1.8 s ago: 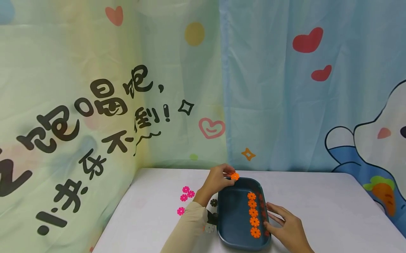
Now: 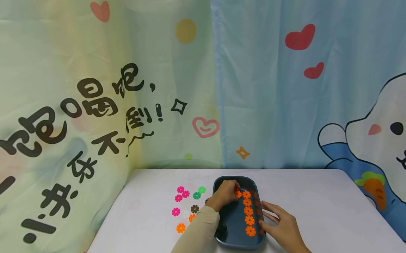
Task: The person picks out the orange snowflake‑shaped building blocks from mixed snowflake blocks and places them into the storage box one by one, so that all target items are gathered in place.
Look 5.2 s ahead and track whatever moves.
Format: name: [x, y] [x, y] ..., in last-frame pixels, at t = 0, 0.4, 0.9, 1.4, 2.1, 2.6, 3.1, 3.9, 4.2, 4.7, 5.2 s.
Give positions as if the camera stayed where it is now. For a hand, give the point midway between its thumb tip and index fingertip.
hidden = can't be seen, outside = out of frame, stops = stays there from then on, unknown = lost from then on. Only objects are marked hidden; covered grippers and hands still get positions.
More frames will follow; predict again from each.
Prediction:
left hand: [243, 191] [242, 191] [242, 190] [242, 190] [242, 183] [230, 172] [213, 177] [210, 202] [211, 209] [212, 213] [214, 215]

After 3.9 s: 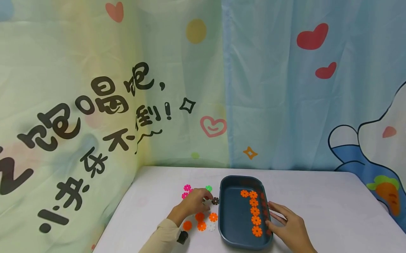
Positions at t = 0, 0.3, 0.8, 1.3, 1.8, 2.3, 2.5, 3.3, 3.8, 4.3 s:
orange snowflake block: [213, 217] [213, 217] [213, 217] [214, 217] [215, 216] [215, 215] [214, 213] [213, 211] [213, 211] [212, 204]
left hand: [217, 202] [218, 208] [219, 212] [220, 214] [220, 214] [222, 213] [221, 212] [220, 210] [219, 210] [217, 203]

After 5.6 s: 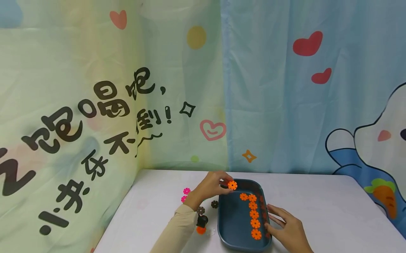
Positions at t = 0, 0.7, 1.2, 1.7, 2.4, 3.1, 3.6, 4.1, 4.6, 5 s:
orange snowflake block: [232, 186] [246, 184] [250, 191] [247, 197] [245, 203] stops
left hand: [238, 185] [251, 183] [253, 190] [252, 195] [250, 200] [248, 203] [248, 204] [248, 204] [251, 194] [244, 187]

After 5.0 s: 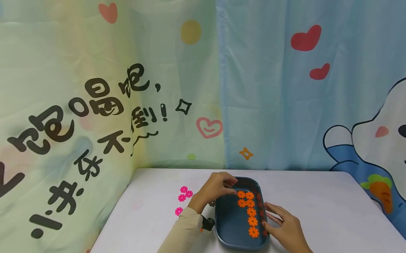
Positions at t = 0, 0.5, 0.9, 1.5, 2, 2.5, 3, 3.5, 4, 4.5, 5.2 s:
orange snowflake block: [196, 218] [196, 218] [196, 218] [196, 218] [197, 220] [197, 218] [198, 216] [199, 208] [206, 199] [219, 197] [236, 203]
left hand: [241, 186] [220, 190] [207, 204] [204, 216] [205, 216] [206, 217] [206, 213] [207, 205] [212, 195] [224, 194] [240, 199]

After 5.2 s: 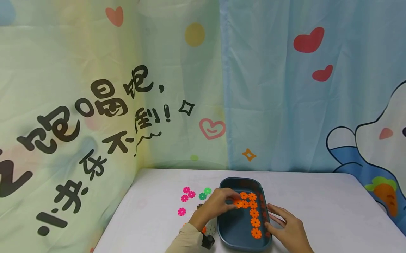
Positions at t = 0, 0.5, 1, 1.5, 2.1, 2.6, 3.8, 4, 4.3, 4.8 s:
orange snowflake block: [239, 204] [242, 208] [244, 211] stops
left hand: [243, 200] [246, 203] [249, 207] [251, 211] [251, 211] [251, 210] [251, 206] [250, 203] [239, 198] [215, 202]

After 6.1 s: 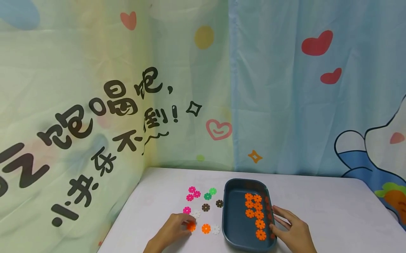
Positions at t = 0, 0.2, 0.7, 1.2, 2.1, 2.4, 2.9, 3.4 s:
orange snowflake block: [191, 227] [191, 227] [192, 227] [192, 227] [208, 210] [214, 206] [226, 206] [238, 210]
left hand: [200, 225] [199, 225] [199, 225] [201, 224] [215, 206] [221, 204] [233, 202] [243, 206]

